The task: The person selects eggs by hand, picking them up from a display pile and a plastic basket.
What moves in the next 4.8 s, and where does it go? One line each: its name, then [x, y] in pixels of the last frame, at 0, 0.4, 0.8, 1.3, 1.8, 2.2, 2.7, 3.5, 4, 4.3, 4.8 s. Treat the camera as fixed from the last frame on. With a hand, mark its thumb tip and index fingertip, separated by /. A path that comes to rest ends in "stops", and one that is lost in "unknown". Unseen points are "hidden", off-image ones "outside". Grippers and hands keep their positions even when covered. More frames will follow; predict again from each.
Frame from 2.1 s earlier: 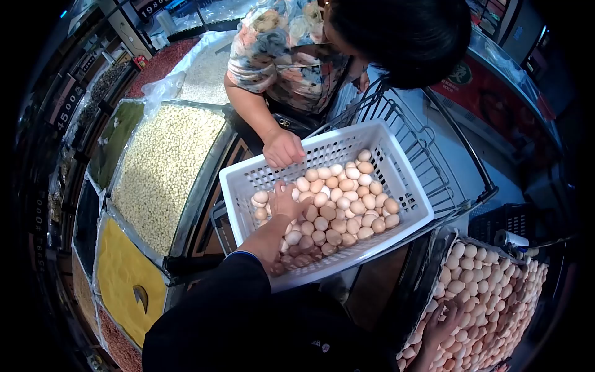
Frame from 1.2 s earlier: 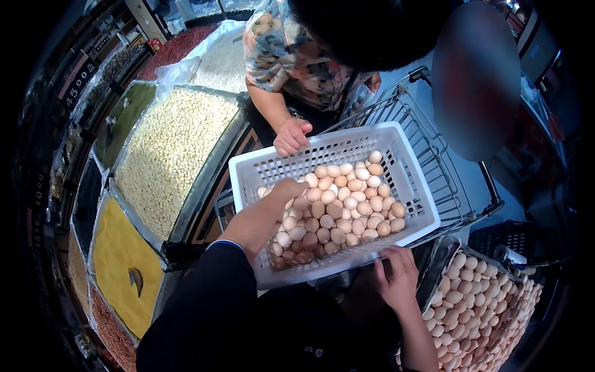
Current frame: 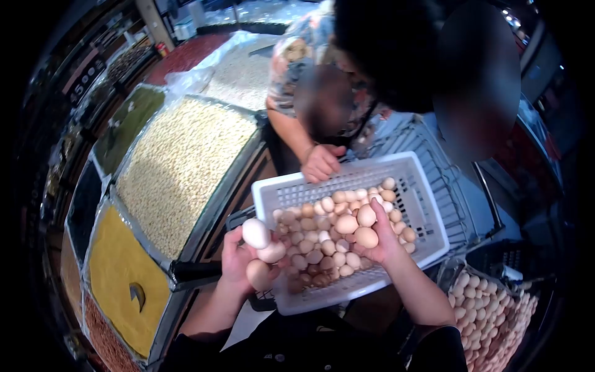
handful of three eggs: [262, 252] [423, 296] [471, 352] [490, 365] [487, 366] hidden hidden hidden hidden hidden hidden
handful of three eggs: [360, 226] [478, 325] outside outside outside hidden hidden hidden hidden hidden hidden
handful of three eggs: hidden hidden hidden hidden hidden hidden hidden [333, 253] [336, 238] [337, 211] [297, 205]
left hand: [234, 224]/[272, 236] [426, 261]/[439, 287] [485, 346]/[472, 350] [484, 370]/[494, 360] outside/[488, 365] [473, 363]/[480, 361] [323, 250]/[319, 216] [336, 264]/[344, 250] [351, 246]/[348, 240] [338, 190]/[349, 206] [275, 189]/[303, 198]
right hand: [375, 197]/[353, 212] [501, 322]/[489, 315] outside outside outside outside [487, 338]/[493, 333] [442, 316]/[445, 314] [416, 303]/[419, 300] [332, 267]/[334, 248] [303, 264]/[312, 255]

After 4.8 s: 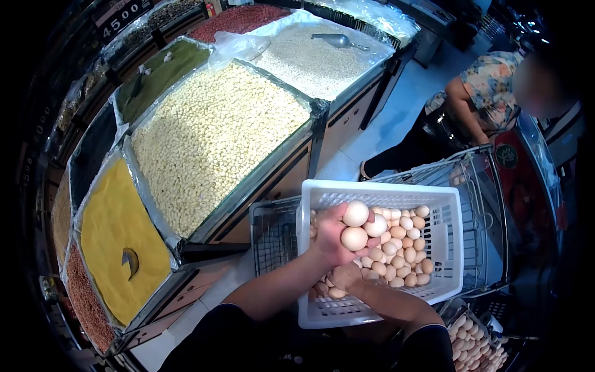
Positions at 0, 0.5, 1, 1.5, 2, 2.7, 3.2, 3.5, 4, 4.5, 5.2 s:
handful of three eggs: [361, 225] [361, 222] [406, 252] outside outside hidden hidden hidden hidden hidden hidden
handful of three eggs: [342, 275] [390, 299] [452, 324] outside outside outside hidden hidden hidden hidden hidden
left hand: [339, 200]/[369, 218] [338, 198]/[370, 216] [399, 226]/[414, 248] outside outside outside outside [382, 267]/[397, 242] [374, 267]/[379, 250] [397, 278]/[397, 263] [393, 269]/[395, 253]
right hand: [324, 273]/[334, 266] [330, 261]/[335, 259] [469, 310]/[450, 305] outside outside outside outside outside [450, 303]/[453, 299] [416, 274]/[419, 269] [406, 278]/[412, 265]

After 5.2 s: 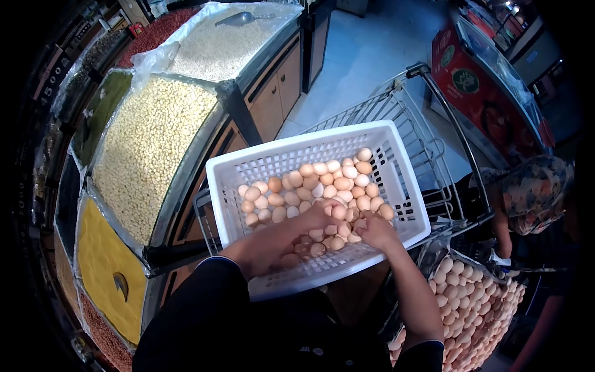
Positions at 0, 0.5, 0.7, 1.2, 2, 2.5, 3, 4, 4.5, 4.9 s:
handful of four eggs: [336, 219] [292, 192] [278, 183] [280, 177] [328, 197] [472, 343] [487, 354] hidden hidden hidden
handful of three eggs: [364, 224] [347, 215] [339, 214] [334, 212] [418, 247] [462, 371] outside [464, 368] hidden hidden
left hand: [340, 224]/[341, 206] [282, 175]/[312, 168] [263, 171]/[298, 161] [273, 160]/[292, 150] [324, 173]/[339, 164] [481, 345]/[483, 336] [480, 358]/[488, 356] [472, 369]/[479, 370] [354, 176]/[357, 168] [308, 197]/[328, 182]
right hand: [355, 232]/[361, 215] [346, 236]/[328, 206] [340, 233]/[328, 202] [326, 226]/[326, 207] [434, 239]/[411, 229] [467, 367]/[466, 369] [468, 366]/[462, 371] [466, 367]/[461, 370] [478, 353]/[480, 350] [437, 277]/[442, 273]

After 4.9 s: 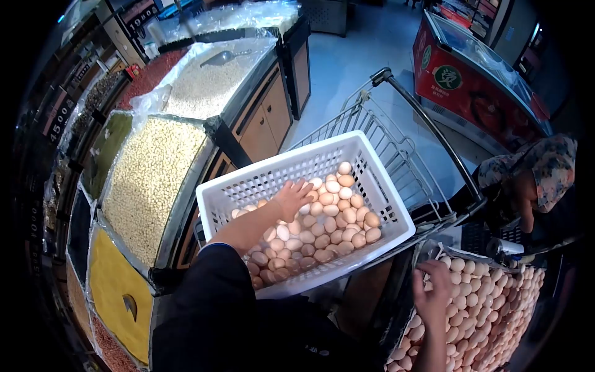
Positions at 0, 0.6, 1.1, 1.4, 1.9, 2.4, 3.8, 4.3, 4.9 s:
handful of three eggs: [301, 193] [292, 202] [291, 203] [286, 199] [233, 200] [281, 206] hidden hidden hidden
handful of three eggs: hidden [361, 219] [359, 224] [345, 237] [343, 236] [395, 255] [468, 371] hidden hidden
left hand: [293, 214]/[311, 198] [290, 219]/[294, 209] [288, 219]/[296, 209] [285, 217]/[291, 201] [235, 188]/[251, 189] [257, 167]/[292, 185] outside/[455, 367] [452, 350]/[458, 346] [287, 272]/[280, 261]
right hand: [419, 274]/[423, 269] [349, 243]/[362, 216] [349, 243]/[352, 223] [337, 249]/[344, 232] [339, 257]/[340, 240] [429, 243]/[391, 237] [472, 365]/[472, 368] [472, 368]/[475, 371] [467, 327]/[472, 322]

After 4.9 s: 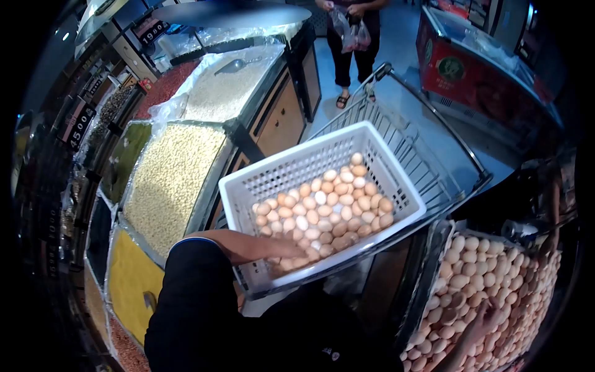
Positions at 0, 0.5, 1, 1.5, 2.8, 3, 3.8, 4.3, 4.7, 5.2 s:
handful of three eggs: hidden [295, 250] [290, 253] [293, 257] [245, 190] [243, 189] [416, 247] [499, 313] [501, 298] [503, 299]
handful of three eggs: hidden hidden hidden hidden [295, 260] [296, 259] [465, 304] [486, 357] [491, 350] [510, 341]
left hand: [306, 258]/[300, 250] [304, 257]/[298, 249] [301, 258]/[297, 250] [307, 269]/[303, 263] [231, 182]/[256, 174] [229, 183]/[255, 173] [426, 245]/[431, 236] [489, 327]/[503, 314] [495, 310]/[508, 295] [496, 315]/[509, 292]
right hand: [485, 303]/[490, 298] [462, 325]/[468, 322] [451, 319]/[456, 317] [440, 312]/[443, 312] [286, 269]/[288, 259] [288, 270]/[289, 257] [484, 308]/[469, 290] [481, 356]/[490, 356] [476, 354]/[490, 349] [505, 337]/[503, 342]

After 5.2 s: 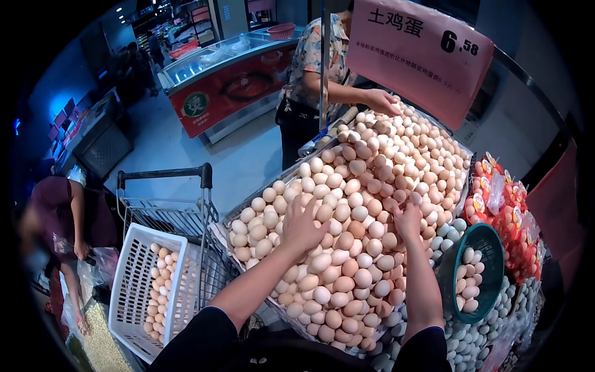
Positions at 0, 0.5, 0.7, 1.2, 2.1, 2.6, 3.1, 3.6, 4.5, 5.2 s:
handful of three eggs: hidden hidden hidden [161, 313] [167, 317] [125, 309] [109, 321] [120, 280] [414, 172] [416, 173]
handful of three eggs: hidden hidden hidden hidden [168, 301] [171, 303] [164, 299] [170, 245] [439, 182] [436, 190]
left hand: [329, 224]/[314, 199] [115, 266]/[115, 262] [146, 307]/[141, 304] [169, 307]/[158, 304] [174, 319]/[170, 315] [117, 298]/[129, 301] [99, 321]/[106, 313] [101, 268]/[116, 270] [424, 189]/[414, 173] [424, 191]/[420, 171]
right hand: [394, 207]/[401, 209] [386, 201]/[389, 201] [277, 218]/[281, 222] [153, 290]/[157, 287] [172, 311]/[164, 301] [170, 313]/[165, 298] [154, 305]/[164, 306] [178, 213]/[159, 236] [433, 177]/[447, 184] [430, 182]/[446, 188]

